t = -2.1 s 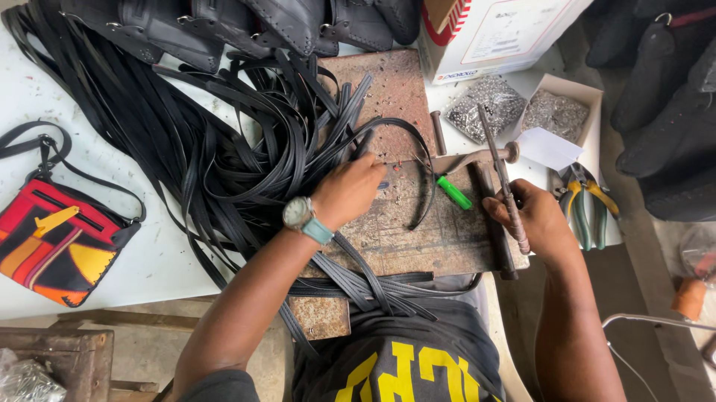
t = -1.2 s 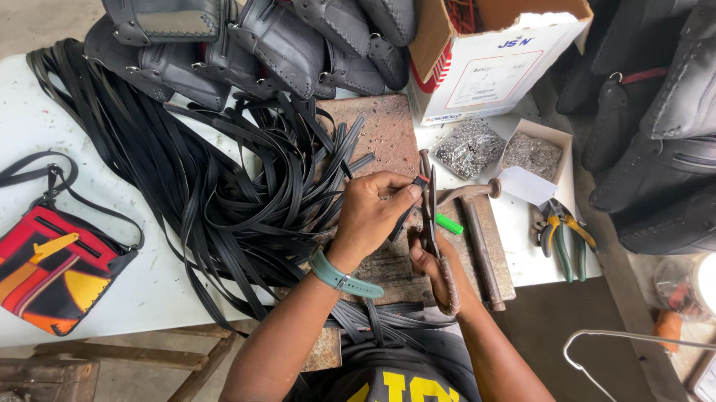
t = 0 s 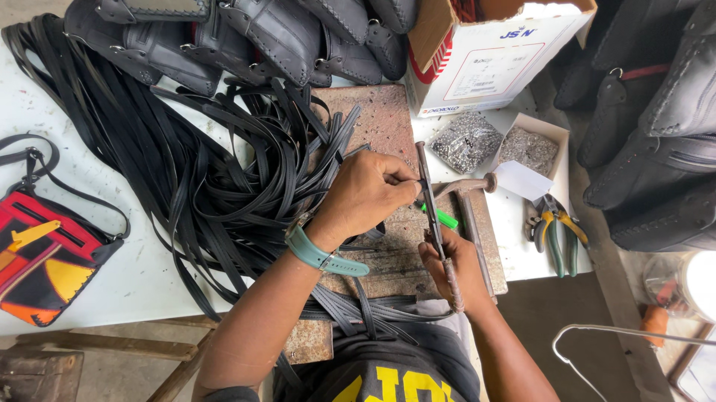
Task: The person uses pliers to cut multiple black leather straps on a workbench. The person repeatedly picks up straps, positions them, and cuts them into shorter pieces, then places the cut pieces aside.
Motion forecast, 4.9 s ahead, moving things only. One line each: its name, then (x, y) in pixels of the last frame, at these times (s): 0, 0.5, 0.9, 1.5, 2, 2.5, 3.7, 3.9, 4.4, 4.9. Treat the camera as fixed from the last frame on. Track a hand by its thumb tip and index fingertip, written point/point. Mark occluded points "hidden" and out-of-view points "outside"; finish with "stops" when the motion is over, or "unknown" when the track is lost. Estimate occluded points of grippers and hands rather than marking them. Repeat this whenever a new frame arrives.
large metal scissors with wrapped handles: (435, 229) (448, 239) (449, 235) (472, 211) (462, 196) (470, 206) stops
bundle of black leather straps: (196, 173) (196, 173) (196, 173) (196, 173) (196, 173) (227, 188) (224, 199) (234, 195) (226, 194) (222, 202)
black leather strap: (379, 227) (368, 220) (366, 221) (346, 138) (331, 89) (345, 107) hidden hidden hidden hidden
left hand: (415, 188)/(414, 184) (406, 198)/(403, 200) (408, 201)/(407, 199) (343, 75)/(337, 74) (284, 56)/(279, 54) (298, 249)/(309, 229) (247, 322)/(229, 311) (280, 335)/(274, 345) (314, 296)/(317, 307) (325, 346)/(337, 299)
right hand: (421, 247)/(430, 252) (437, 262)/(451, 261) (442, 259)/(451, 261) (476, 233)/(486, 220) (435, 235)/(437, 209) (364, 243)/(362, 222) (376, 254)/(381, 235) (347, 307)/(365, 257) (335, 316)/(329, 284) (351, 351)/(345, 315)

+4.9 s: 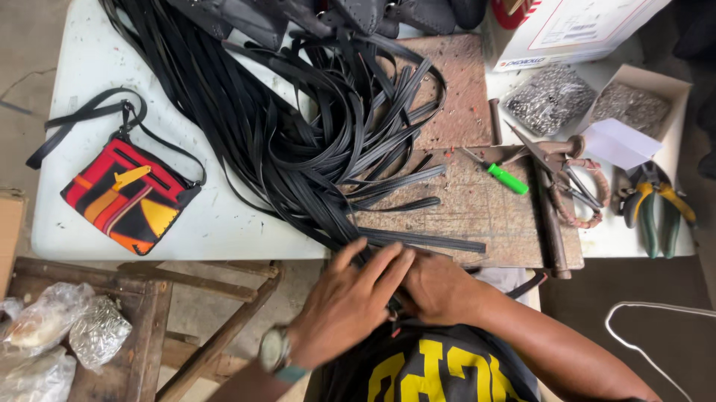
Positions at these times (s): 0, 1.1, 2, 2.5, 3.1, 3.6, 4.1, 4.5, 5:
large metal scissors with wrapped handles: (556, 173) (556, 173) (556, 173) (563, 172) (574, 175) (537, 170) (564, 212) (546, 203) (532, 191)
bundle of black leather straps: (285, 156) (289, 158) (287, 152) (289, 146) (277, 137) stops
left hand: (380, 302)/(394, 259) (359, 276)/(359, 282) (393, 238)/(403, 205) (427, 238)/(425, 230) (437, 129)/(434, 112) (427, 109)/(424, 99) (425, 214)/(426, 208) (428, 219)/(423, 215) (440, 221)/(440, 220)
right hand: (404, 311)/(399, 276) (419, 285)/(420, 279) (426, 150)/(405, 124) (573, 205)/(590, 181) (522, 204)/(543, 196) (502, 187)/(503, 206) (532, 220)/(530, 239) (517, 215)/(514, 235) (504, 204)/(498, 224)

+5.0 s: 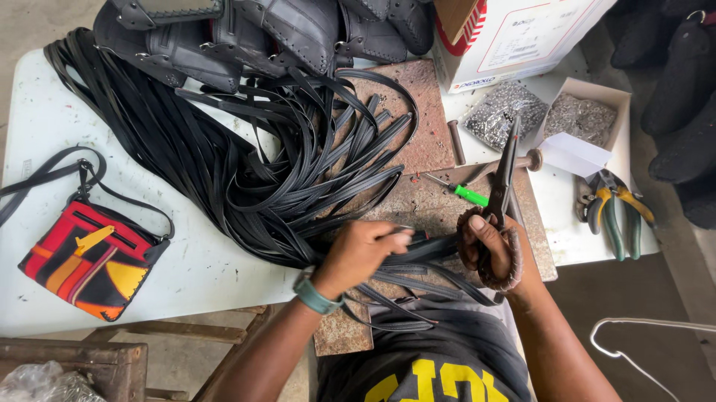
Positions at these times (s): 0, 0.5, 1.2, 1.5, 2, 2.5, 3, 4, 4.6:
large metal scissors with wrapped handles: (496, 207) (517, 211) (426, 191) (432, 193) (462, 196) (463, 209) (462, 221) (417, 193) (435, 153)
black leather strap: (412, 236) (394, 168) (400, 151) (402, 155) (402, 168) (352, 112) hidden hidden hidden
black leather strap: hidden hidden hidden hidden hidden hidden hidden (355, 134) (333, 186)
left hand: (414, 242)/(415, 240) (400, 176)/(406, 167) (399, 152)/(401, 155) (405, 162)/(406, 162) (409, 177)/(407, 181) (353, 99)/(350, 95) (362, 151)/(357, 127) (364, 151)/(368, 150) (340, 194)/(346, 184)
right hand: (475, 218)/(472, 237) (481, 223)/(476, 238) (403, 209)/(405, 205) (412, 216)/(413, 215) (455, 220)/(472, 217) (446, 227)/(456, 211) (450, 248)/(457, 239) (431, 213)/(436, 199) (431, 172)/(443, 163)

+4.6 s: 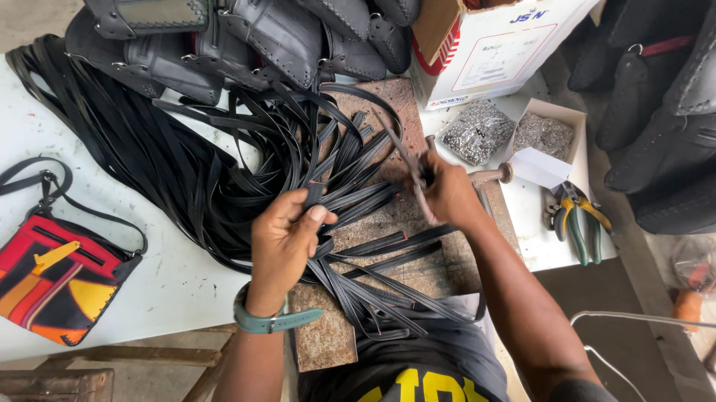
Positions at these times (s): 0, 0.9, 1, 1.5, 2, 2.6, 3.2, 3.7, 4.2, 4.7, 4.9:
large metal scissors with wrapped handles: (412, 168) (413, 222) (413, 220) (435, 217) (468, 175) (483, 157) (455, 215) (446, 218) (405, 210) (400, 208) (405, 213)
black leather strap: (314, 199) (392, 174) (392, 174) (396, 182) (407, 187) (393, 187) hidden hidden hidden hidden hidden
black leather strap: hidden hidden hidden hidden hidden hidden (399, 238) (394, 190) (386, 160) stops
left hand: (321, 206)/(327, 197) (390, 179)/(394, 172) (391, 180)/(395, 171) (390, 186)/(389, 187) (398, 190)/(397, 189) (379, 165)/(378, 164) (389, 246)/(387, 237) (393, 203)/(383, 198) (381, 167)/(381, 158) (382, 169)/(380, 163) (383, 168)/(375, 157)
right hand: (408, 185)/(419, 177) (390, 232)/(392, 227) (391, 232)/(393, 228) (421, 244)/(421, 229) (420, 208)/(428, 215) (421, 185)/(427, 183) (426, 227)/(428, 227) (414, 234)/(423, 237) (386, 229)/(390, 233) (382, 228)/(388, 233) (385, 232)/(393, 241)

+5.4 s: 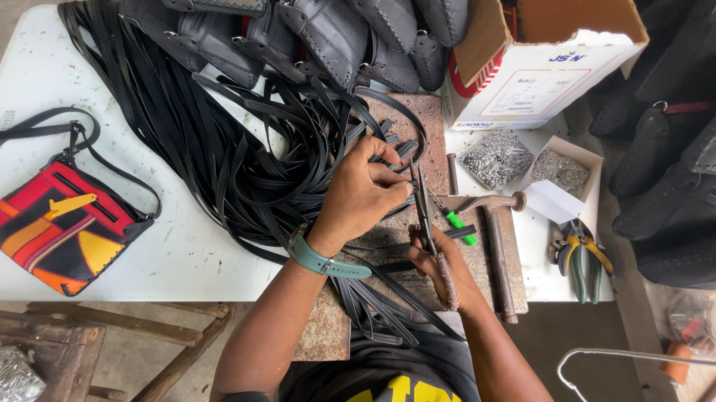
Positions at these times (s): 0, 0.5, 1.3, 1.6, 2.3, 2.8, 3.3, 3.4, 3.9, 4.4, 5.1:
large metal scissors with wrapped handles: (428, 234) (443, 237) (455, 230) (457, 188) (456, 242) (414, 214) (424, 208) (426, 206) (472, 222) (486, 252) (463, 210)
black leather strap: (407, 188) (404, 200) (408, 200) (403, 204) (404, 201) hidden hidden hidden hidden hidden hidden
black leather strap: hidden hidden hidden hidden (373, 184) (360, 183) (363, 188) (362, 186) (362, 113) hidden hidden
left hand: (408, 187)/(393, 160) (406, 191)/(394, 151) (408, 193)/(400, 155) (409, 218)/(402, 198) (366, 188)/(375, 181) (352, 188)/(362, 180) (356, 187)/(367, 182) (356, 187)/(366, 181) (363, 132)/(352, 111) (357, 175)/(359, 162) (361, 157)/(358, 153)
right hand: (407, 251)/(412, 247) (430, 264)/(432, 254) (436, 246)/(448, 248) (416, 207)/(423, 206) (446, 251)/(460, 249) (414, 237)/(434, 221) (434, 217)/(451, 210) (437, 211)/(453, 209) (446, 236)/(446, 252) (458, 263)/(462, 273) (429, 226)/(447, 224)

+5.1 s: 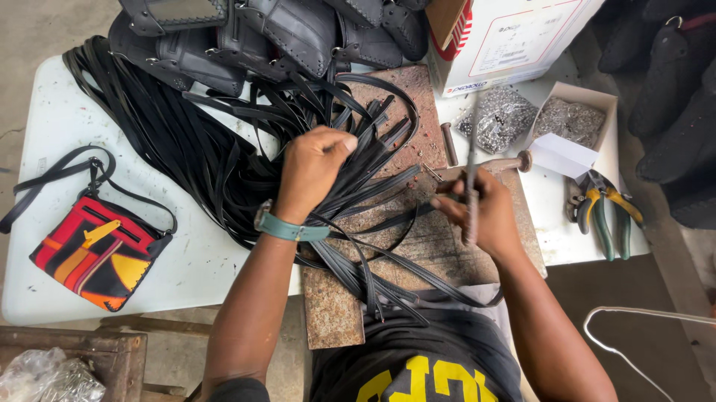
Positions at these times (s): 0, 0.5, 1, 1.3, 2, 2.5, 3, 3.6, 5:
large metal scissors with wrapped handles: (471, 179) (399, 175) (436, 147) (614, 126) (490, 159) (448, 177) (428, 202) (437, 202) (467, 209)
black leather strap: hidden hidden hidden (418, 211) (418, 176) (405, 143) (415, 146) (420, 159) (404, 123)
left hand: (353, 142)/(350, 139) (314, 202)/(305, 201) (392, 283)/(382, 264) (401, 213)/(400, 213) (433, 199)/(418, 199) (402, 160)/(405, 139) (412, 151)/(408, 140) (418, 163)/(413, 155) (385, 132)/(374, 113)
right hand: (437, 201)/(456, 195) (409, 186)/(417, 174) (445, 171)/(449, 153) (554, 157)/(582, 159) (435, 190)/(458, 182) (423, 190)/(425, 203) (401, 212)/(406, 210) (414, 218)/(417, 223) (448, 230)/(449, 232)

